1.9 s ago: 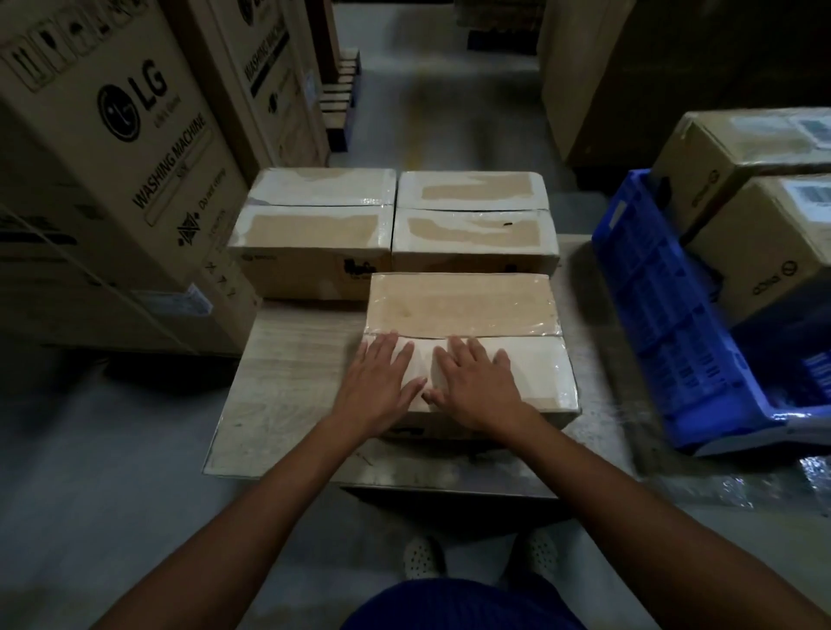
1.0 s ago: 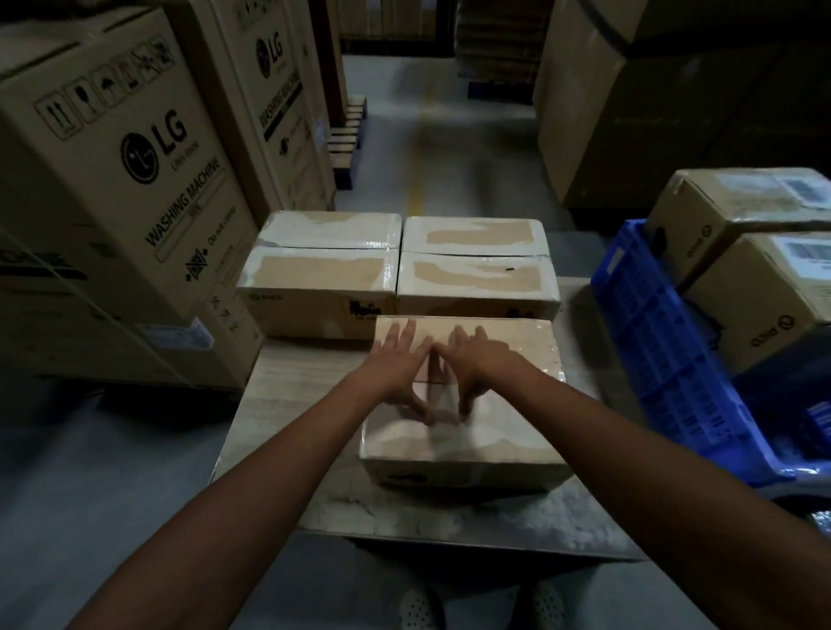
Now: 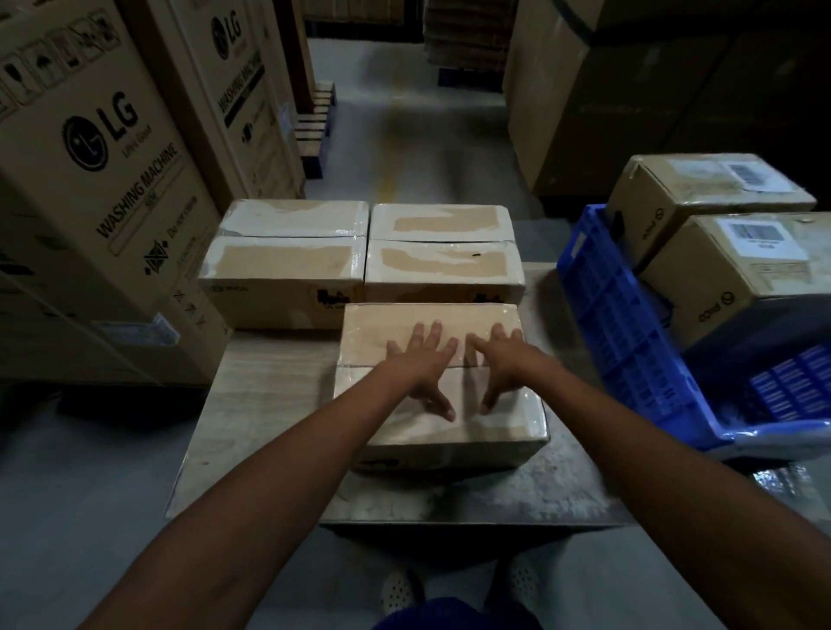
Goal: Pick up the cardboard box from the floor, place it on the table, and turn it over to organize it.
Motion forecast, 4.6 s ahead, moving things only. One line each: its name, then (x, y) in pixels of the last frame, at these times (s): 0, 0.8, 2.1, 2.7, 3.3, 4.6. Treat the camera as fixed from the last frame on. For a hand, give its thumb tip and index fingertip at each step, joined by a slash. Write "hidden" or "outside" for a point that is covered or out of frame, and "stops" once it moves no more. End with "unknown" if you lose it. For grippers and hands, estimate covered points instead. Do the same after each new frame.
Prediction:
brown PICO cardboard box with shipping labels: (438, 382) (438, 382) (441, 387) (445, 370) (440, 364) (440, 364)
left hand: (450, 417)/(455, 333) (472, 422)/(482, 370) (347, 286)/(342, 292) (343, 364)/(332, 340) (382, 366)/(374, 345) (454, 337)/(455, 301)
right hand: (483, 410)/(470, 330) (492, 424)/(483, 376) (518, 300)/(531, 307) (528, 368)/(554, 367) (412, 373)/(412, 352) (452, 342)/(458, 306)

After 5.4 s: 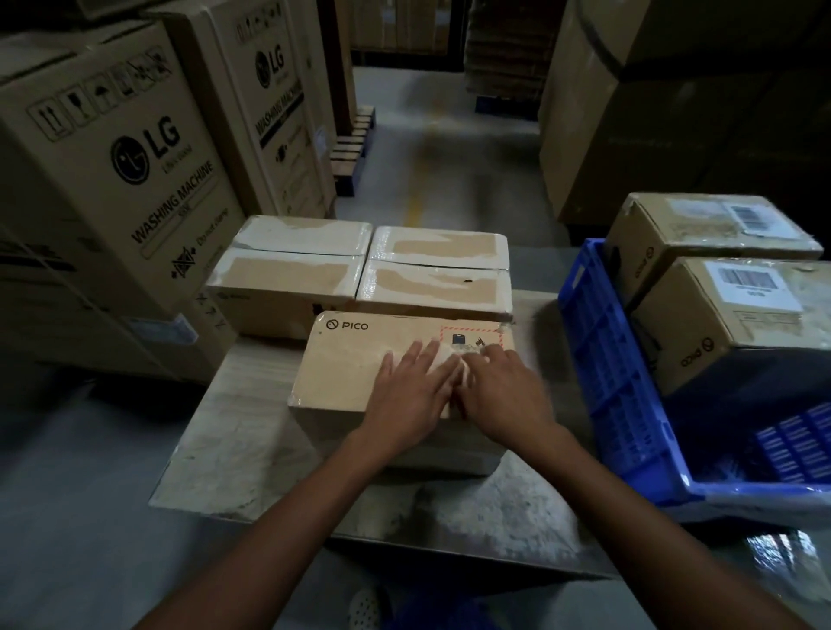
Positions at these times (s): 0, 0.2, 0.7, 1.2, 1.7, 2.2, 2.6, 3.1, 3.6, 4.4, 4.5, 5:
brown PICO cardboard box with shipping labels: (405, 386) (405, 386) (411, 386) (407, 388) (402, 405) (402, 406) (402, 406) (402, 406) (402, 406) (421, 383) (413, 379) (380, 372)
left hand: (449, 380)/(455, 347) (456, 374)/(458, 337) (349, 332)/(327, 309) (323, 335)/(312, 344) (323, 428)/(318, 406) (356, 414)/(356, 377) (368, 433)/(370, 363) (391, 436)/(404, 351) (429, 421)/(417, 351) (368, 357)/(360, 355) (360, 333)/(371, 345) (335, 326)/(349, 325)
right hand: (454, 378)/(462, 354) (454, 373)/(461, 355) (465, 359)/(492, 330) (493, 355)/(509, 356) (466, 438)/(478, 428) (353, 426)/(370, 391) (383, 441)/(377, 367) (402, 439)/(408, 357) (434, 429)/(465, 367) (430, 336)/(450, 308) (432, 334)/(441, 316) (415, 353)/(436, 326)

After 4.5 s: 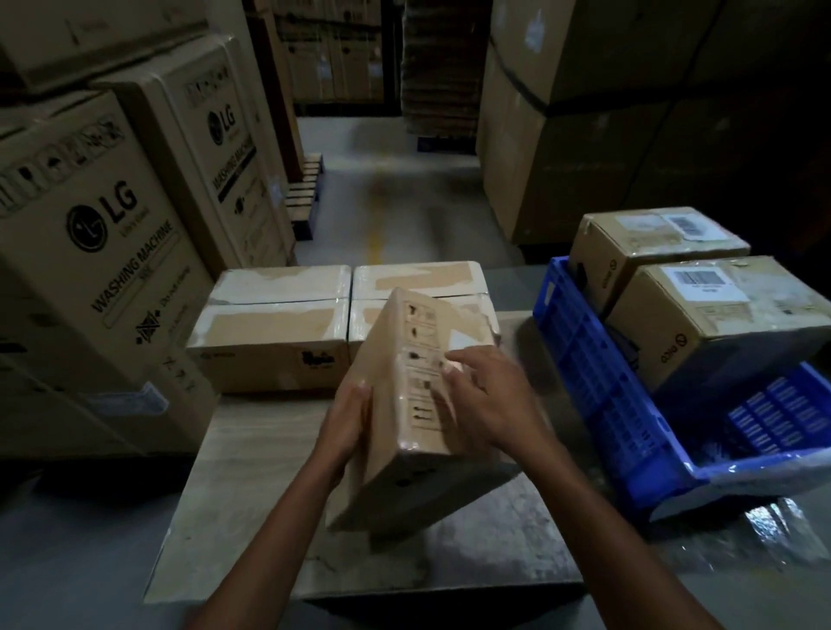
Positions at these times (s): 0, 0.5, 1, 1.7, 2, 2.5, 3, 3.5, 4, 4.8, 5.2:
brown PICO cardboard box with shipping labels: (428, 413) (395, 411) (394, 413) (394, 413) (399, 411) (420, 455) (422, 483) (425, 486) (412, 441) (405, 453) (405, 453)
left hand: (367, 375)/(375, 385) (345, 372)/(356, 369) (381, 412)/(374, 366) (388, 350)/(378, 323) (352, 336)/(350, 326) (295, 375)/(349, 389) (328, 464)/(360, 481) (369, 387)/(396, 401) (336, 346)/(376, 346) (409, 472)/(391, 398) (398, 438)/(389, 374)
right hand: (445, 366)/(447, 347) (429, 387)/(443, 357) (387, 424)/(408, 372) (387, 362)/(393, 343) (407, 358)/(434, 321) (523, 381)/(479, 401) (486, 466)/(460, 495) (464, 396)/(445, 413) (498, 352)/(462, 347) (396, 464)/(405, 407) (403, 426)/(402, 380)

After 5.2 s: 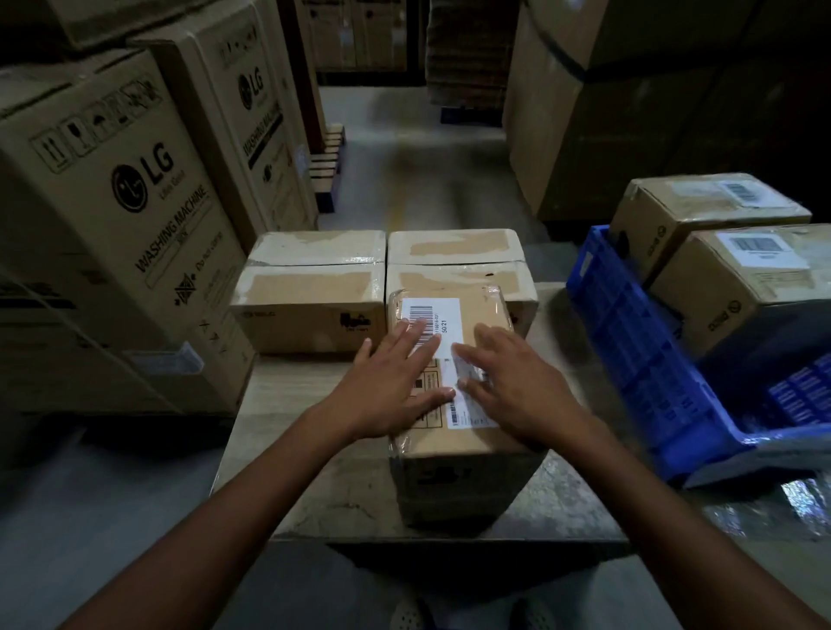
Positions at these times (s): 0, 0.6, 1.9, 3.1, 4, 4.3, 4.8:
brown PICO cardboard box with shipping labels: (457, 400) (484, 401) (375, 261) (294, 223) (297, 239) (297, 239) hidden
left hand: (451, 389)/(438, 329) (449, 323)/(436, 290) (269, 228)/(254, 208) (285, 209)/(276, 187) (430, 246)/(432, 200) (678, 407)/(684, 327) outside
right hand: (456, 377)/(453, 334) (440, 339)/(468, 309) (465, 232)/(455, 223) (321, 210)/(341, 182) (453, 259)/(505, 196) (747, 460)/outside unknown

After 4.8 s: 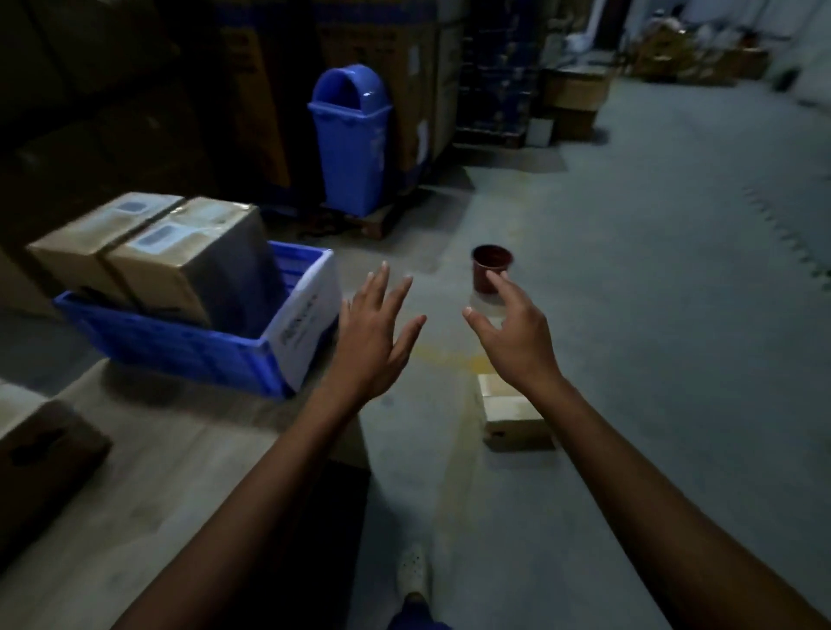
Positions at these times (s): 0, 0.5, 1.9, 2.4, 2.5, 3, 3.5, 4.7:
brown PICO cardboard box with pale patches: (515, 409) (515, 409) (520, 395) (526, 396) (530, 396) (548, 379) (529, 388) (205, 525)
left hand: (422, 316)/(408, 278) (488, 262)/(479, 253) (490, 396)/(490, 402) (493, 383)/(495, 386) (496, 377)/(497, 381) (507, 363)/(508, 364) (466, 382)/(477, 382) outside
right hand: (466, 309)/(490, 271) (557, 274)/(568, 271) (560, 398)/(555, 409) (562, 397)/(558, 394) (566, 391)/(561, 385) (586, 359)/(580, 353) (577, 342)/(567, 339) (290, 445)/(287, 425)

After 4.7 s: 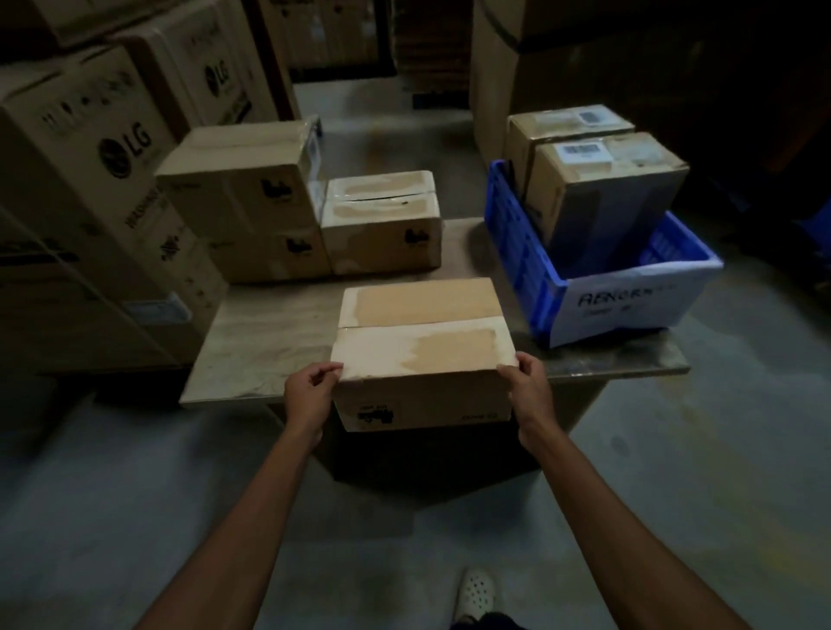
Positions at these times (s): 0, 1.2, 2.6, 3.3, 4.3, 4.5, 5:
brown PICO cardboard box with pale patches: (422, 351) (394, 312) stops
left hand: (338, 374)/(343, 365) (355, 310)/(346, 289) (374, 290)/(370, 260) (392, 293)/(387, 263) (394, 313)/(390, 288) (384, 322)/(389, 292) (382, 315)/(386, 295)
right hand: (497, 364)/(511, 352) (364, 325)/(375, 291) (367, 297)/(385, 257) (396, 298)/(414, 261) (393, 315)/(416, 289) (388, 330)/(410, 292) (403, 314)/(426, 294)

